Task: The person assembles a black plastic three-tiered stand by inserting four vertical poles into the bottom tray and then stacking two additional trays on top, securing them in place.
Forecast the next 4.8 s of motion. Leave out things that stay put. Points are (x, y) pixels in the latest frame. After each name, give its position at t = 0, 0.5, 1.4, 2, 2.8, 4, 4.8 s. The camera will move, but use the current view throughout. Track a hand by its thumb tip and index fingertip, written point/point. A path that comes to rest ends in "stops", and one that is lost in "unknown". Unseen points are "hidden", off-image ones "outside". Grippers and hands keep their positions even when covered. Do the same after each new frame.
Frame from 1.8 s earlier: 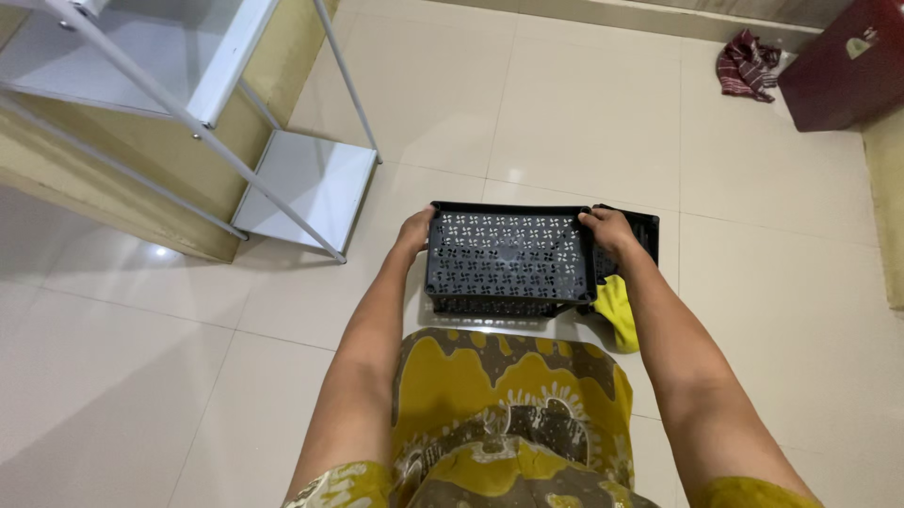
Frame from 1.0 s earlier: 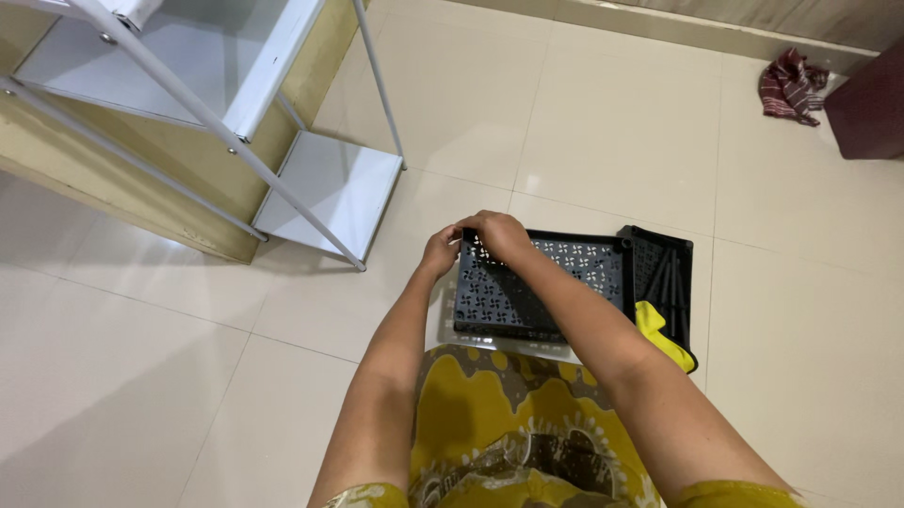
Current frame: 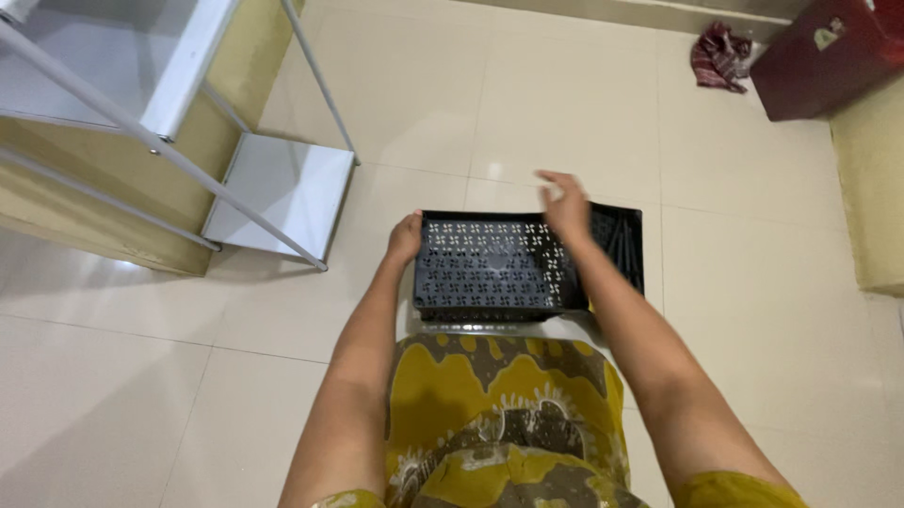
black perforated plastic tray stand: (497, 262) (509, 271) (484, 276) (480, 284) (487, 284) (485, 279) (478, 274)
left hand: (419, 208)/(422, 217) (453, 222)/(452, 210) (537, 252)/(547, 228) (528, 243)/(554, 237) (431, 249)/(403, 218) (402, 257)/(390, 249) (420, 264)/(408, 240)
right hand: (545, 190)/(541, 177) (570, 229)/(573, 229) (560, 250)/(559, 235) (556, 246)/(549, 238) (552, 237)/(550, 233) (565, 260)/(571, 254) (580, 274)/(569, 272)

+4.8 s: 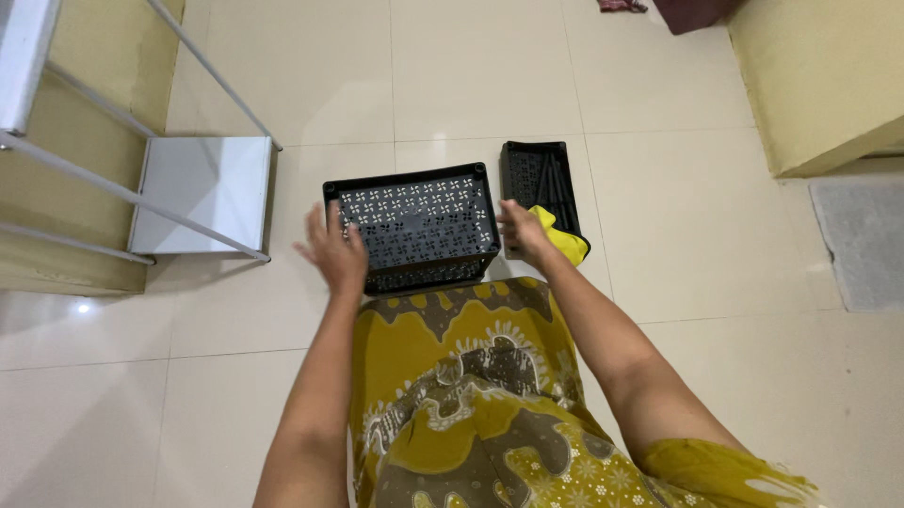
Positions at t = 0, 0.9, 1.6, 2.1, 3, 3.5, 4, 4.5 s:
black perforated plastic tray stand: (412, 226) (407, 224) (407, 219) (406, 229) (388, 289) stops
yellow cloth: (562, 240) (559, 211) (558, 214) (572, 237) (429, 319) (441, 352) (430, 349) (463, 306)
black plastic pole: hidden hidden hidden (562, 163) (442, 229) (389, 213) (408, 214) (439, 247)
left hand: (352, 228)/(334, 207) (468, 236)/(451, 211) (465, 231)/(450, 209) (460, 221)/(450, 200) (465, 234)/(464, 223) (401, 213)/(400, 204) (421, 214)/(430, 202) (409, 243)/(408, 215)
right hand: (513, 206)/(505, 209) (520, 229)/(532, 205) (533, 221)/(534, 220) (587, 222)/(591, 218) (461, 255)/(465, 206) (471, 283)/(484, 266) (444, 282)/(455, 269) (476, 210)/(470, 230)

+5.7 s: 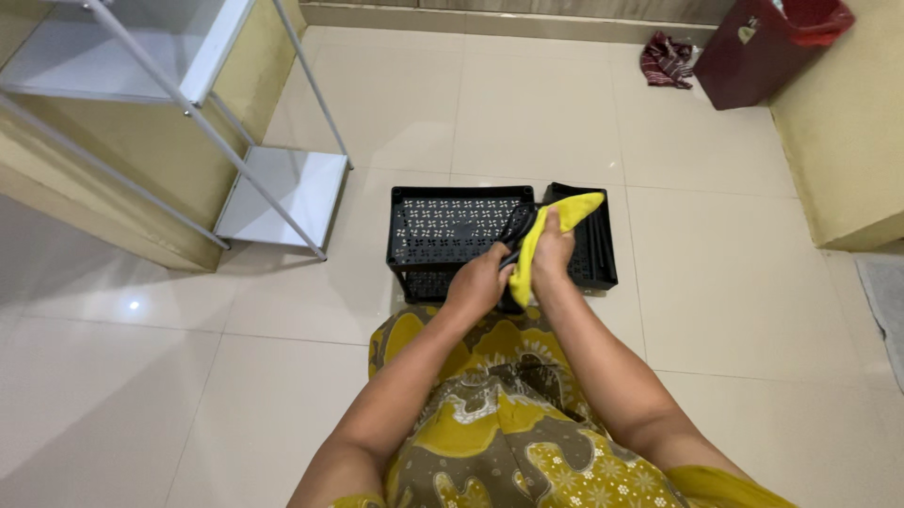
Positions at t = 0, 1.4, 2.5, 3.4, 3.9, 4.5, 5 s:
yellow cloth: (540, 237) (533, 287) (398, 262) stops
black plastic pole: (514, 254) (399, 200) (419, 222) (390, 233) (398, 235) (390, 240) (394, 229)
left hand: (512, 266)/(505, 252) (410, 239)/(414, 223) (391, 262)/(393, 248) (404, 271)/(396, 256) (398, 253)/(409, 260) (402, 254)/(410, 261) (395, 248)/(408, 260)
right hand: (557, 206)/(546, 210) (531, 293)/(537, 285) (412, 228)/(415, 222) (384, 243)/(391, 234) (368, 229)/(385, 239) (358, 229)/(384, 247) (366, 212)/(387, 231)

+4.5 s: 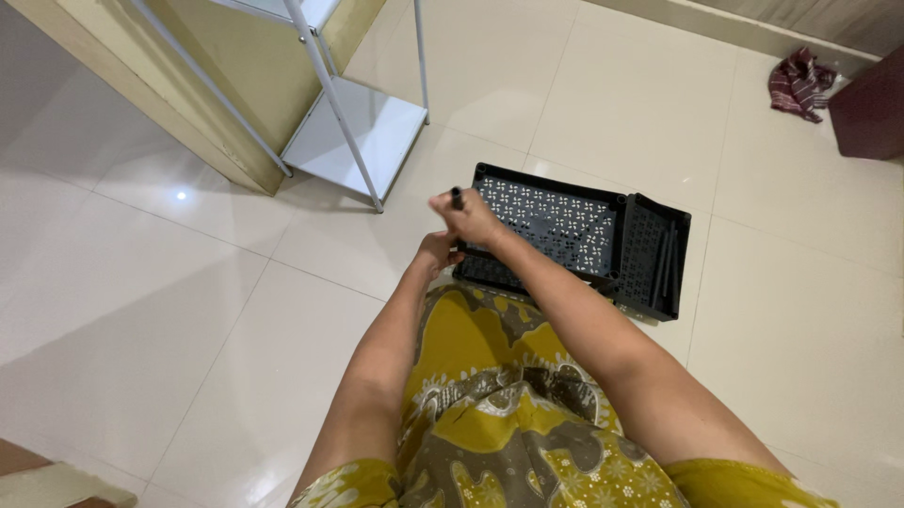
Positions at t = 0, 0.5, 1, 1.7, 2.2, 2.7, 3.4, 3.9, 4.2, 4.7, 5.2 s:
black perforated plastic tray stand: (542, 230) (539, 222) (543, 222) (544, 217) stops
black plastic pole: (458, 216) (465, 206) (460, 212) (473, 207) (469, 207) (466, 195) stops
left hand: (459, 230)/(465, 239) (454, 222)/(463, 236) (458, 228)/(465, 235) (461, 228)/(470, 232) (454, 234)/(452, 208) (472, 223)/(469, 211) (487, 222)/(472, 212) (480, 227)/(471, 214) (480, 230)/(471, 217) (482, 233)/(470, 218) (474, 219)/(471, 207)
right hand: (431, 197)/(451, 222) (445, 181)/(459, 207) (428, 199)/(455, 219) (461, 176)/(460, 202) (496, 230)/(493, 205) (522, 250)/(520, 242) (458, 203)/(458, 179) (441, 186)/(469, 202) (447, 170)/(459, 195) (451, 178)/(468, 202) (535, 248)/(537, 230)

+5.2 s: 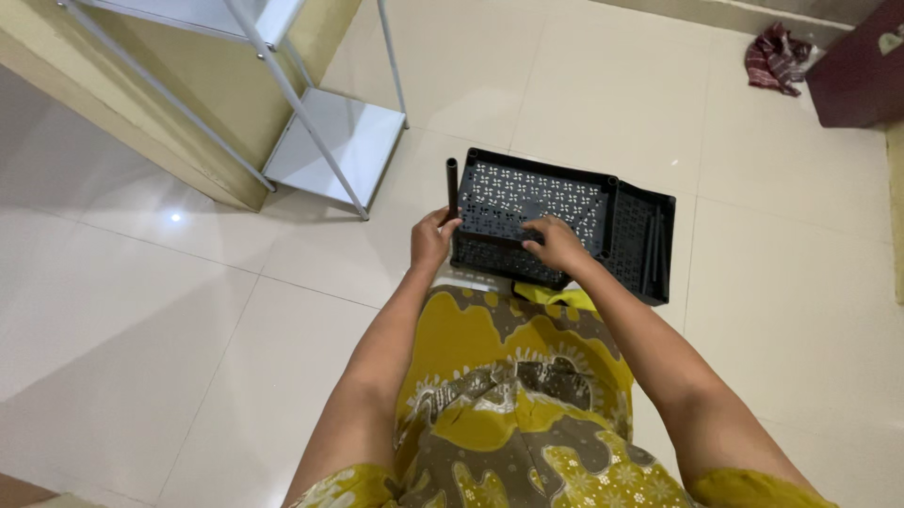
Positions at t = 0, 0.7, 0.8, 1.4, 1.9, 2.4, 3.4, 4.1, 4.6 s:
yellow cloth: (554, 296) (554, 296) (554, 296) (554, 296) (554, 296) (557, 288) (530, 297) (558, 248) (547, 215)
black plastic pole: (452, 193) (453, 165) stops
black plastic pole: hidden hidden hidden (642, 235) (649, 240) (632, 260) (597, 265) (586, 223) (537, 227)
left hand: (461, 220)/(457, 208) (505, 261)/(503, 259) (523, 260)/(523, 256) (530, 278)/(530, 275) (522, 287)/(526, 282) (534, 287)/(535, 284) (544, 302)/(540, 298) (547, 218)/(568, 213) (526, 202)/(540, 202)
right hand: (524, 244)/(525, 226) (640, 279)/(636, 276) (639, 282)/(635, 278) (617, 276)/(624, 263) (635, 274)/(636, 269) (608, 292)/(607, 281) (582, 289)/(577, 278) (600, 267)/(586, 257) (549, 276)/(563, 241)

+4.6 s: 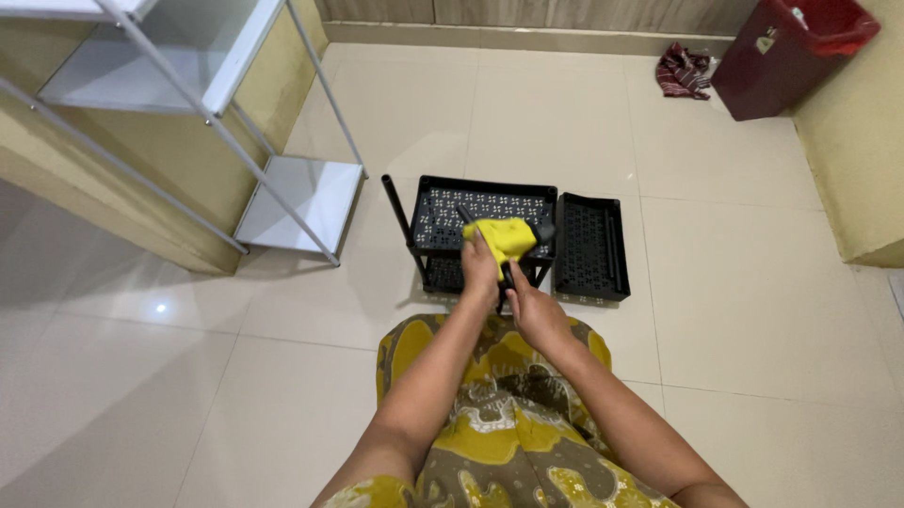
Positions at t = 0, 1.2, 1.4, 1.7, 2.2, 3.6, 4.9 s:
yellow cloth: (504, 240) (529, 288) (520, 309) (468, 307) (493, 272) (498, 291) (503, 288)
black plastic pole: (492, 251) (514, 276) (561, 251) (625, 224) (603, 221) (560, 251) (531, 256)
left hand: (476, 230)/(490, 228) (529, 269)/(531, 266) (525, 293)/(524, 291) (477, 302)/(465, 281) (497, 269)/(489, 253) (513, 299)/(509, 280) (515, 297)/(511, 282)
right hand: (508, 293)/(514, 259) (536, 231)/(526, 241) (584, 217)/(572, 232) (666, 194)/(651, 206) (613, 200)/(614, 210) (575, 212)/(567, 237) (515, 235)/(521, 256)

